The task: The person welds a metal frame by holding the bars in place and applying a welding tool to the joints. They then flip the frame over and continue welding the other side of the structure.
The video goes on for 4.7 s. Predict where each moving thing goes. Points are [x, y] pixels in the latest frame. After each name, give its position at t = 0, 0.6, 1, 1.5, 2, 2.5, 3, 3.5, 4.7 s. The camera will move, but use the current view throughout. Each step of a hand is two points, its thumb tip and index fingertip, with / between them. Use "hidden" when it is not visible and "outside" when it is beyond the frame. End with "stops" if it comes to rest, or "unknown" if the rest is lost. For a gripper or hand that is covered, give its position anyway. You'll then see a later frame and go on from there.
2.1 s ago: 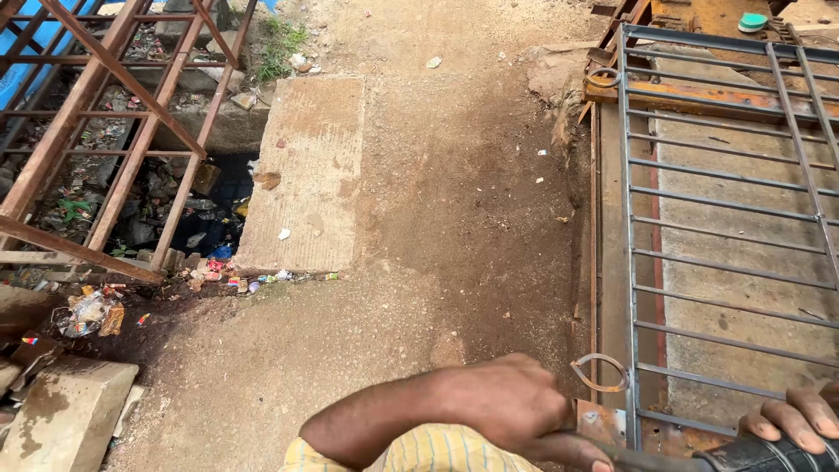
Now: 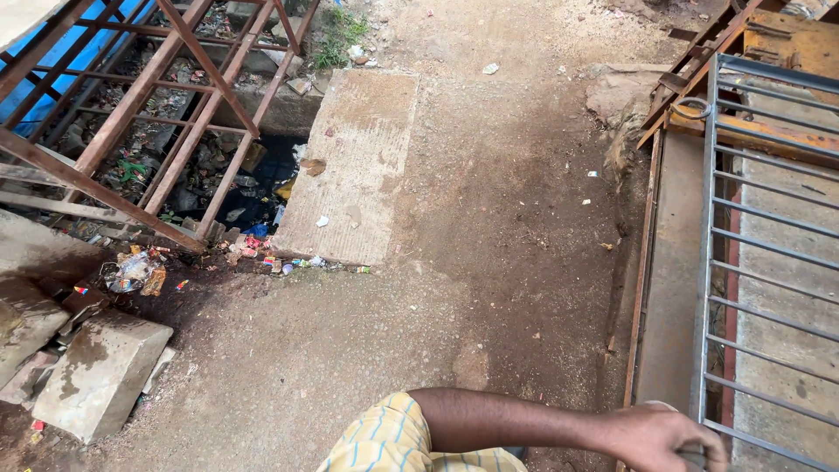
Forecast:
left hand: outside/[716, 471] [658, 450]/[689, 421] outside outside outside outside outside outside outside

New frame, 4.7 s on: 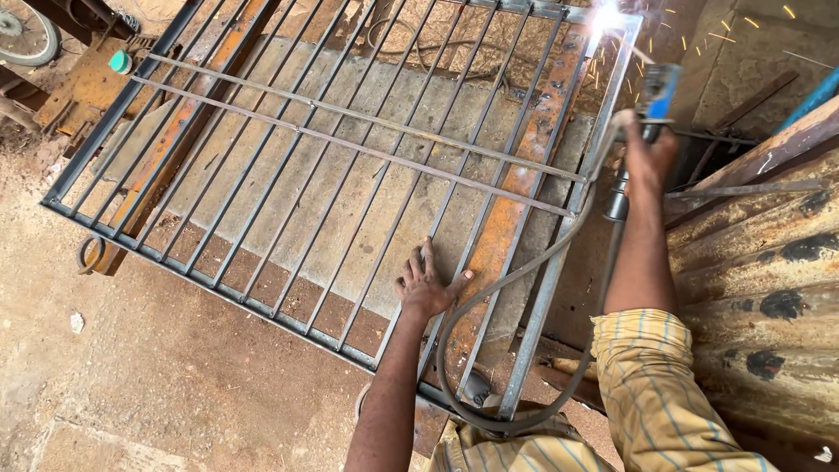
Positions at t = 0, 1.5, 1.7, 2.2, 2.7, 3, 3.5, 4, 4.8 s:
right hand: [628, 116]/[633, 128] [667, 115]/[654, 123] [667, 116]/[649, 128] [666, 115]/[651, 130] [666, 116]/[651, 129] [667, 116]/[652, 125] [668, 114]/[659, 129] [659, 110]/[661, 130] [662, 107]/[657, 122]

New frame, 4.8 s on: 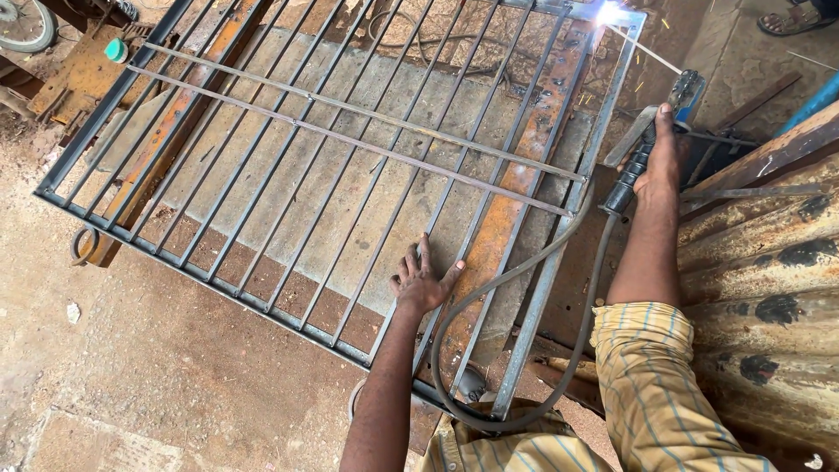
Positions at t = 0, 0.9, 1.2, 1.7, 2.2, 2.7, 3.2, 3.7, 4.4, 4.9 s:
blue and black welding electrode holder with cable: [657, 138] [659, 146] [651, 151] [651, 150] [686, 152] [703, 138] [650, 168] [576, 47] [511, 76] [534, 81]
left hand: [464, 266]/[422, 234] [465, 266]/[423, 235] [464, 266]/[422, 235] [463, 265]/[422, 234] [463, 271]/[416, 231] [423, 282]/[400, 238] [328, 234]/[310, 198] [325, 181]/[287, 149] [328, 176]/[278, 149] [325, 173]/[284, 144]
right hand: [665, 104]/[659, 120] [694, 118]/[661, 123] [680, 117]/[653, 125] [694, 117]/[656, 125] [738, 142]/[676, 118] [765, 131]/[681, 118] [707, 111]/[647, 98] [543, 75]/[589, 43] [501, 91]/[530, 36] [524, 94]/[551, 42]

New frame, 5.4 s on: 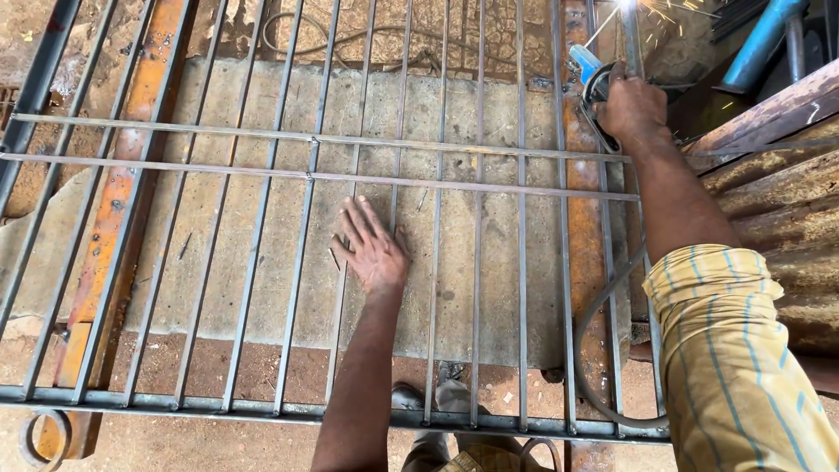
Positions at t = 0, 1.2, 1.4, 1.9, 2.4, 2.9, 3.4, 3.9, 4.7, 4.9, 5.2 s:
right hand: [596, 111]/[627, 60] [597, 115]/[625, 64] [597, 112]/[631, 70] [598, 117]/[628, 78] [603, 108]/[637, 70] [605, 111]/[635, 86] [601, 113]/[632, 89] [603, 111]/[631, 86] [604, 112]/[634, 74] [604, 113]/[634, 70] [607, 119]/[628, 66]

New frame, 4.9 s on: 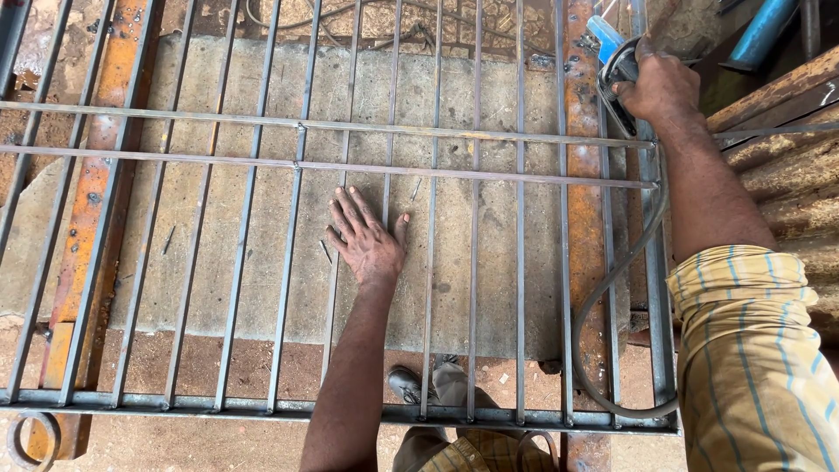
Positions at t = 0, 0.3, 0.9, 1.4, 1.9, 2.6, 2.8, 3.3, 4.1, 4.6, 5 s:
blue and black welding electrode holder with cable: [625, 67] [626, 70] [631, 77] [637, 80] [638, 80] [637, 81] [637, 81] [658, 117] [680, 317] [672, 314] [684, 313]
left hand: [405, 214]/[351, 188] [407, 216]/[351, 189] [408, 217]/[351, 189] [408, 218]/[352, 190] [408, 217]/[352, 190] [407, 218]/[351, 191] [407, 218]/[351, 191] [401, 213]/[347, 188] [394, 246]/[344, 219] [387, 254]/[355, 231] [390, 252]/[359, 225]
right hand: [614, 93]/[647, 45] [616, 99]/[640, 41] [622, 103]/[643, 48] [627, 107]/[650, 49] [630, 108]/[652, 50] [629, 109]/[652, 49] [628, 107]/[651, 49] [653, 141]/[674, 83] [670, 338]/[701, 290] [658, 336]/[691, 288] [670, 343]/[706, 294]

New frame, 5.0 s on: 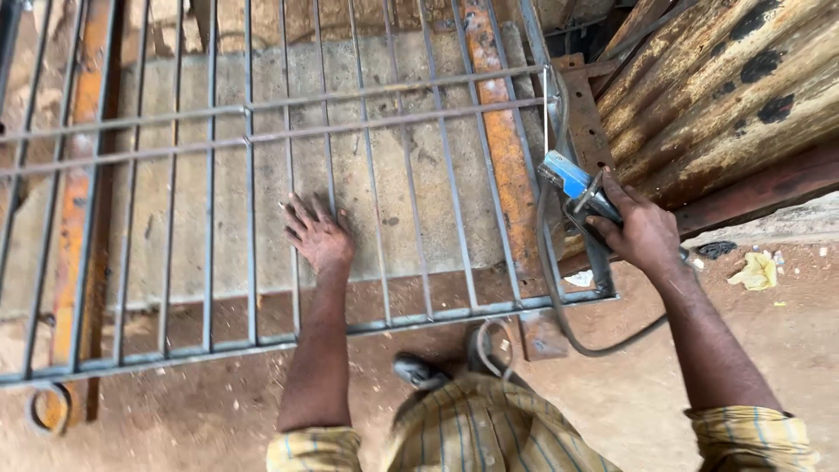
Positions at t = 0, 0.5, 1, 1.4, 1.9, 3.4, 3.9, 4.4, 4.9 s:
blue and black welding electrode holder with cable: [594, 198] [592, 199] [597, 196] [594, 194] [588, 198] [602, 178] [612, 176] [627, 173] [618, 174]
left hand: [341, 210]/[310, 192] [339, 211]/[296, 196] stops
right hand: [589, 227]/[607, 177] [589, 225]/[608, 175] [592, 222]/[612, 171] [590, 220]/[611, 173] [579, 222]/[600, 172] [594, 204]/[619, 160] [602, 197]/[625, 156] [620, 192]/[630, 160] [608, 194]/[628, 156]

